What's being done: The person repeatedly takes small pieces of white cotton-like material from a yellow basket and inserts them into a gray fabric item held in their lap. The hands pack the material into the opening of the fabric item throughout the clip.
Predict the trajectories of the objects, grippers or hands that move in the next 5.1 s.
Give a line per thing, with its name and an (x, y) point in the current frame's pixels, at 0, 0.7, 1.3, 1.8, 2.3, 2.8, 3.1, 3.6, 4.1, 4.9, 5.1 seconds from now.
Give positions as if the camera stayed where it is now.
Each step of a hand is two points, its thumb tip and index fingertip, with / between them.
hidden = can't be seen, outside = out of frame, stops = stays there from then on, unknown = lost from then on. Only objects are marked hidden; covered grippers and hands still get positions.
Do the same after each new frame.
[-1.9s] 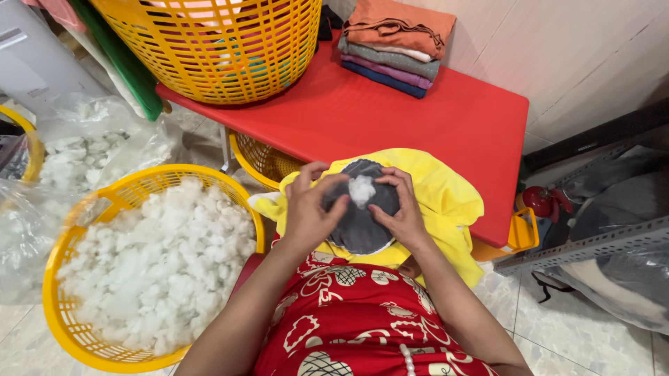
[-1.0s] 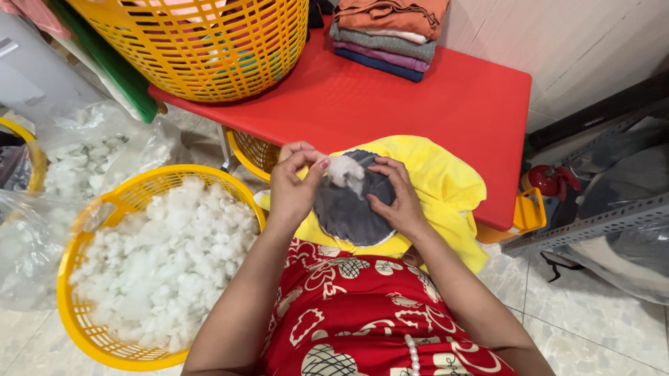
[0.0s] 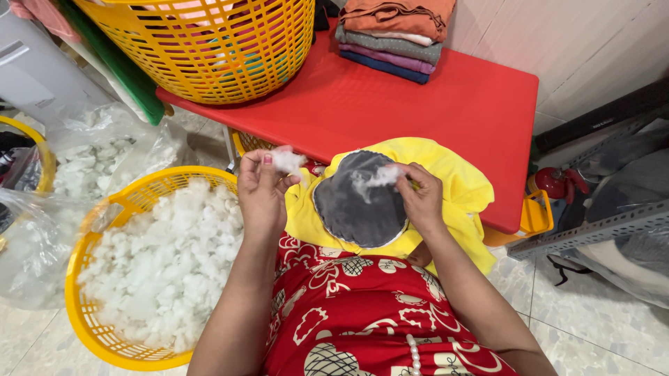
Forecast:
yellow garment with gray patch: (391, 201) (393, 202) (394, 202) (378, 208) (380, 197) (382, 200) (384, 205) (393, 204) (391, 203) (383, 207) (382, 209)
white cotton tuft: (285, 161) (357, 189) (353, 177) (239, 179) hidden hidden hidden hidden hidden hidden hidden
left hand: (267, 157)/(270, 156) (357, 193)/(359, 185) (348, 186)/(348, 171) (230, 171)/(235, 162) (248, 251)/(228, 233) (226, 226)/(213, 215) (288, 187)/(288, 182) (355, 204)/(351, 199) (338, 197)/(338, 192) (336, 205)/(334, 192) (338, 207)/(334, 194)
right hand: (397, 178)/(388, 167) (382, 184)/(375, 174) (361, 189)/(361, 167) (352, 206)/(354, 169) (363, 195)/(360, 163) (378, 189)/(373, 174) (356, 204)/(351, 182) (357, 214)/(354, 187) (366, 209)/(361, 188) (370, 198)/(361, 175) (353, 213)/(351, 177)

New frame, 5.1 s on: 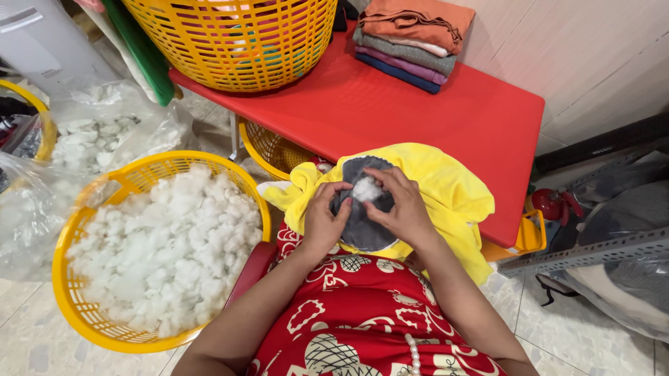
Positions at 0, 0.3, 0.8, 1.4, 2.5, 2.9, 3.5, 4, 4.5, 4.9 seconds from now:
white cotton tuft: (366, 190) (365, 190) (409, 177) (360, 184) (362, 184) (369, 187) (396, 176) (314, 184) hidden hidden
left hand: (350, 201)/(348, 188) (350, 201)/(352, 189) (348, 202)/(349, 186) (349, 201)/(349, 187) (349, 203)/(349, 187) (351, 203)/(352, 189) (339, 186)/(334, 165) (318, 178)/(322, 163) (216, 250)/(180, 232) (228, 260)/(203, 239)
right hand: (365, 208)/(367, 173) (361, 202)/(372, 193) (411, 177)/(410, 178) (360, 196)/(358, 179) (369, 204)/(363, 166) (380, 187)/(373, 175) (402, 177)/(395, 168) (359, 212)/(354, 172) (387, 181)/(387, 160) (392, 187)/(393, 164)

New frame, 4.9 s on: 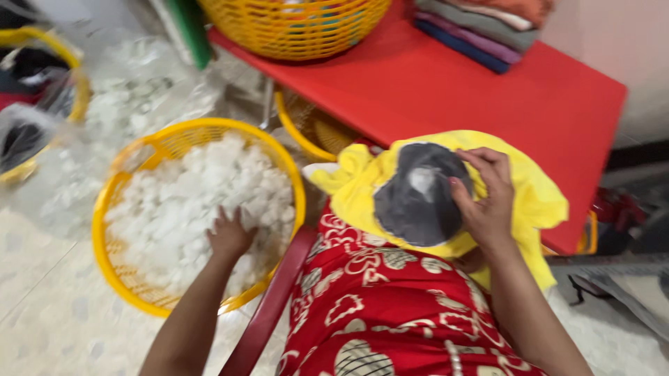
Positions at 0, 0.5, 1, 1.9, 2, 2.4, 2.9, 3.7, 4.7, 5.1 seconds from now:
white cotton tuft: (422, 182) (426, 183) (432, 184) (435, 186) (431, 188) (432, 188) (491, 171) hidden hidden hidden
left hand: (259, 227)/(237, 202) (392, 187)/(388, 186) (393, 180)/(399, 180) (396, 188)/(398, 191) (395, 187)/(398, 189) (396, 187)/(399, 188) (396, 174)/(393, 157) (254, 204)/(250, 188) (296, 182)/(287, 179) (407, 192)/(386, 178)
right hand: (452, 181)/(460, 156) (417, 203)/(417, 173) (433, 182)/(434, 174) (419, 193)/(421, 166) (422, 187)/(421, 173) (443, 177)/(441, 171) (487, 169)/(480, 165) (435, 180)/(431, 157) (444, 186)/(445, 172) (423, 193)/(432, 170)

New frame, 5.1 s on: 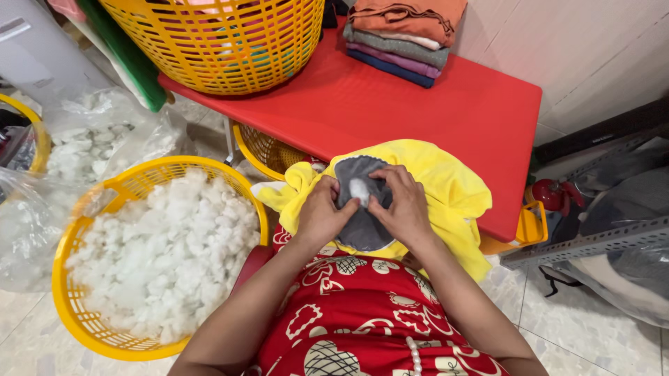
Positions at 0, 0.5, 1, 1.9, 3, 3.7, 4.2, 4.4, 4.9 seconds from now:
white cotton tuft: (359, 191) (358, 202) (385, 189) (342, 201) (341, 199) (343, 198) (343, 203) (340, 201) (331, 190)
left hand: (358, 201)/(338, 192) (349, 209)/(353, 203) (357, 209)/(349, 196) (354, 202)/(355, 190) (350, 202)/(352, 193) (344, 188)/(352, 179) (349, 198)/(355, 191) (345, 196)/(351, 189) (345, 186)/(355, 180)
right hand: (370, 200)/(374, 178) (362, 213)/(362, 195) (385, 195)/(383, 188) (367, 208)/(365, 185) (380, 194)/(381, 186) (357, 199)/(353, 183) (366, 199)/(366, 187) (364, 194)/(367, 187) (351, 204)/(350, 195)

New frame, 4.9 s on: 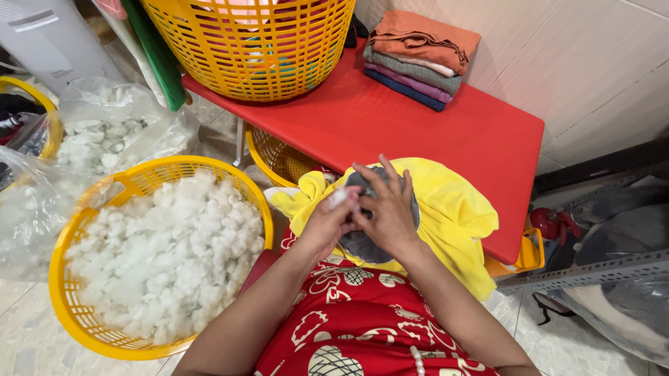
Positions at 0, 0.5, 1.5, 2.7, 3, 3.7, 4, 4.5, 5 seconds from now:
yellow garment with gray patch: (399, 219) (401, 216) (391, 215) (399, 217) (392, 217) (399, 215) (393, 208) stops
white cotton tuft: (337, 198) (347, 208) (336, 201) (362, 188) (343, 195) (307, 198) hidden hidden hidden
white cotton tuft: hidden hidden hidden hidden hidden (350, 199) (356, 194) (362, 188) (360, 196)
left hand: (350, 196)/(359, 190) (358, 211)/(363, 203) (352, 204)/(353, 190) (367, 180)/(370, 176) (344, 187)/(349, 183) (305, 188)/(309, 188) (218, 203)/(218, 206) (245, 263)/(230, 245) (236, 263)/(229, 245)
right hand: (356, 213)/(355, 204) (384, 211)/(381, 190) (380, 206)/(377, 185) (388, 173)/(380, 157) (354, 210)/(353, 172) (351, 207)/(355, 202) (354, 203)/(358, 197) (358, 196)/(367, 194) (355, 212)/(356, 181)

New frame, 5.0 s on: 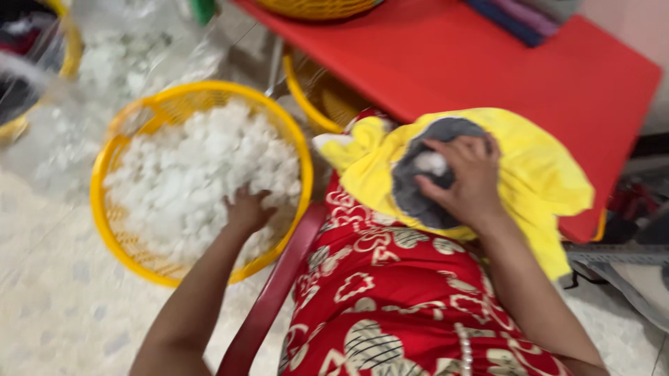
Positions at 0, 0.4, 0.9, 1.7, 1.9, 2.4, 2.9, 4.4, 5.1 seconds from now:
white cotton tuft: (431, 163) (435, 175) (424, 160) (411, 150) (390, 134) (408, 162) (406, 155) hidden hidden
left hand: (277, 211)/(269, 191) (413, 188)/(411, 156) (415, 166)/(416, 164) (392, 153)/(394, 152) (388, 139)/(388, 132) (416, 161)/(414, 154) (412, 155)/(412, 141) (275, 210)/(274, 189) (423, 172)/(416, 143)
right hand: (420, 181)/(428, 145) (418, 188)/(435, 136) (431, 178)/(432, 150) (450, 161)/(449, 148) (454, 157)/(462, 141) (428, 178)/(447, 148) (434, 180)/(446, 143) (457, 168)/(477, 129) (435, 172)/(441, 148)

